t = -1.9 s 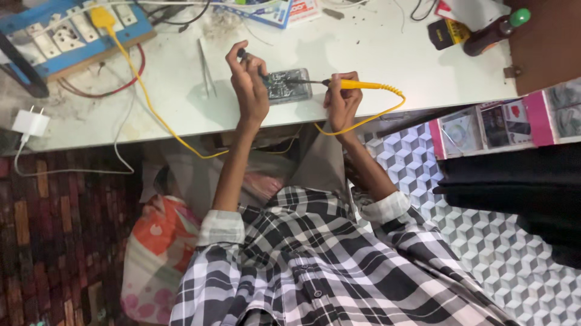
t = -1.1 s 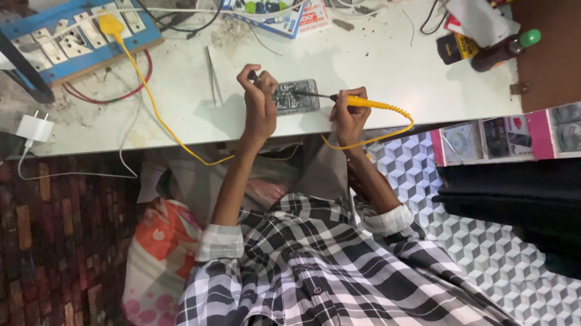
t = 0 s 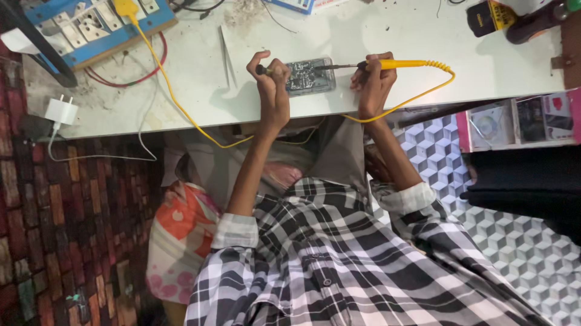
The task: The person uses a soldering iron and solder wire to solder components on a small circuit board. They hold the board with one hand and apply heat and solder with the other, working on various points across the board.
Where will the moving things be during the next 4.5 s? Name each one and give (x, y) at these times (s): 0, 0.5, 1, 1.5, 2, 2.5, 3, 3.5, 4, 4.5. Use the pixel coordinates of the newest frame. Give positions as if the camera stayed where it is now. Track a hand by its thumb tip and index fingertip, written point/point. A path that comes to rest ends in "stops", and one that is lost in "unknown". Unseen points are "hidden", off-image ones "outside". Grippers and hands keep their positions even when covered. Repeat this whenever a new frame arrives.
yellow soldering iron: (386, 64) (377, 66) (376, 66) (377, 68) (383, 67) (379, 66) (383, 64) (381, 65) (382, 66) (377, 74)
small green screwdriver with black cap: (268, 72) (275, 73) (266, 63) (261, 60) (261, 65) (272, 75) (266, 59) (272, 65) (271, 64) (265, 53)
left hand: (278, 66)/(271, 53) (284, 68)/(281, 52) (271, 62)/(273, 47) (266, 57)/(265, 43) (268, 63)/(264, 48) (278, 74)/(277, 68) (275, 52)/(274, 49) (277, 56)/(279, 54) (279, 60)/(277, 55) (272, 60)/(271, 47)
right hand: (376, 53)/(370, 59) (365, 56)/(363, 63) (364, 57)/(364, 65) (365, 60)/(365, 66) (373, 59)/(371, 69) (368, 59)/(367, 64) (369, 56)/(369, 63) (370, 57)/(371, 61) (368, 61)/(371, 65) (360, 68)/(363, 75)

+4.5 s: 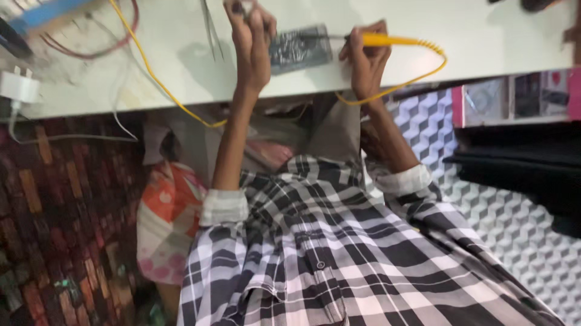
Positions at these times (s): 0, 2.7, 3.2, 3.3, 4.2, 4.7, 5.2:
yellow soldering iron: (372, 39) (392, 41) (384, 37) (382, 36) (377, 46) (376, 40) (378, 37)
small green screwdriver with black cap: (246, 12) hidden hidden (243, 22) (242, 31) (242, 22) (240, 21)
left hand: (254, 19)/(253, 5) (254, 34)/(255, 36) (249, 21)/(254, 22) (251, 19)/(252, 9) (251, 24)/(249, 25) (251, 16)/(249, 11) (247, 16)/(247, 13)
right hand: (354, 31)/(357, 40) (377, 30)/(363, 43) (370, 26)/(367, 33) (369, 25)/(367, 32) (361, 34)/(360, 38) (360, 30)/(360, 34) (363, 25)/(361, 35)

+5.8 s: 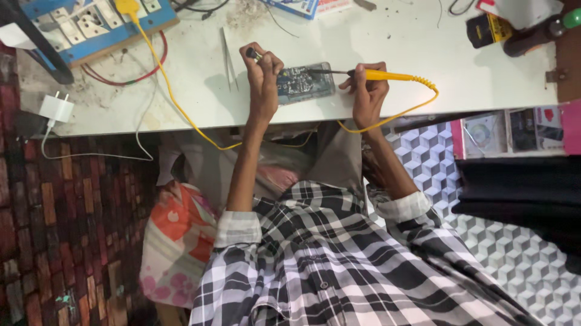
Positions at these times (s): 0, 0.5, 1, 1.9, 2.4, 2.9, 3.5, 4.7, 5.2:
small green screwdriver with black cap: (259, 58) (262, 59) (264, 59) (273, 66) (265, 68) (262, 72) hidden (267, 66) (267, 66)
left hand: (267, 55)/(266, 54) (269, 55)/(268, 47) (272, 57)/(271, 47) (280, 64)/(280, 46) (272, 65)/(272, 50) (269, 68)/(271, 56) (264, 65)/(262, 52) (276, 67)/(269, 45) (276, 65)/(262, 41)

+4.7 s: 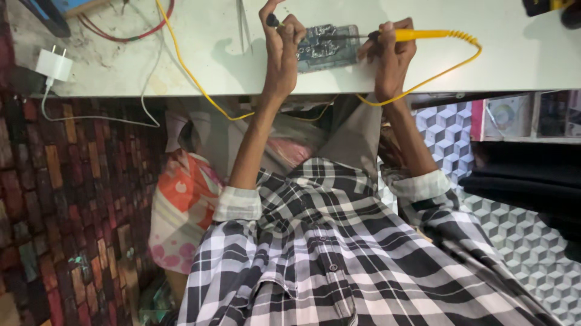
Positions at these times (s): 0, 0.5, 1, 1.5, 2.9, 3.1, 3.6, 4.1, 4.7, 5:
small green screwdriver with black cap: (281, 26) (280, 27) (278, 23) (281, 26) (275, 31) (276, 29) (277, 31) (277, 27) (276, 17) (276, 12)
left hand: (290, 27)/(284, 1) (290, 25)/outside (286, 22)/(287, 13) (290, 24)/(292, 20) (283, 29)/(274, 5) (283, 32)/(283, 5) (285, 31)/(282, 9) (284, 28)/(275, 8) (284, 26)/(288, 26) (284, 16)/(283, 2)
right hand: (389, 26)/(384, 35) (385, 26)/(383, 34) (377, 29)/(375, 33) (397, 23)/(388, 29) (381, 27)/(378, 38) (379, 26)/(378, 36) (386, 25)/(383, 36) (392, 31)/(388, 43) (392, 33)/(389, 43) (386, 36)/(383, 47)

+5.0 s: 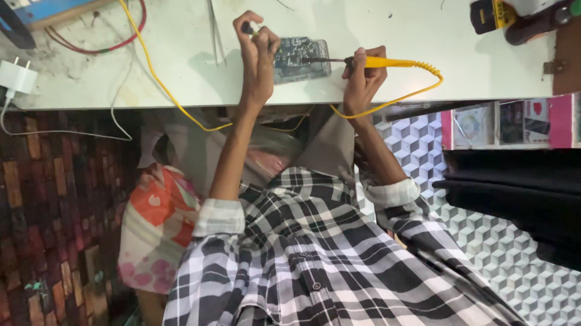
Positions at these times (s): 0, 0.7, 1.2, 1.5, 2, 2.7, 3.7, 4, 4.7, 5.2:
small green screwdriver with black cap: (255, 33) (257, 36) (243, 49) (271, 45) (257, 43) (267, 36) (246, 40) (248, 38) (250, 34) (252, 31)
left hand: (262, 37)/(262, 23) (266, 37)/(263, 15) (252, 44)/(239, 38) (285, 52)/(260, 33) (277, 45)/(258, 32) (260, 24)/(267, 30) (257, 36)/(268, 42) (259, 38)/(266, 46) (262, 36)/(270, 44) (258, 33)/(266, 38)

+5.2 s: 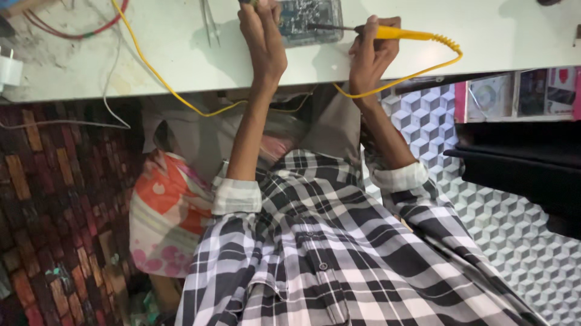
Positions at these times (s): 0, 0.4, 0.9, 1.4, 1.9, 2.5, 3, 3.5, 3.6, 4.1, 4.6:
yellow soldering iron: (385, 33) (387, 36) (384, 40) (386, 41) (385, 44) (386, 47) (386, 47) (374, 53) (373, 48) (367, 27) hidden
left hand: (262, 6)/(270, 11) (257, 2)/outside (261, 5)/outside (260, 11)/(269, 3) (265, 14)/(275, 12) (261, 8)/(270, 18) (272, 15)/(274, 33) (270, 12)/(277, 24) (272, 14)/(281, 17) (278, 9)/(281, 24) (277, 14)/(284, 21)
right hand: (374, 25)/(369, 34) (374, 23)/(371, 34) (373, 23)/(369, 36) (376, 27)/(370, 36) (373, 30)/(371, 40) (375, 33)/(373, 43) (374, 35)/(372, 44) (362, 35)/(367, 45) (357, 31)/(362, 41) (349, 16)/(351, 26) (351, 11)/(352, 21)

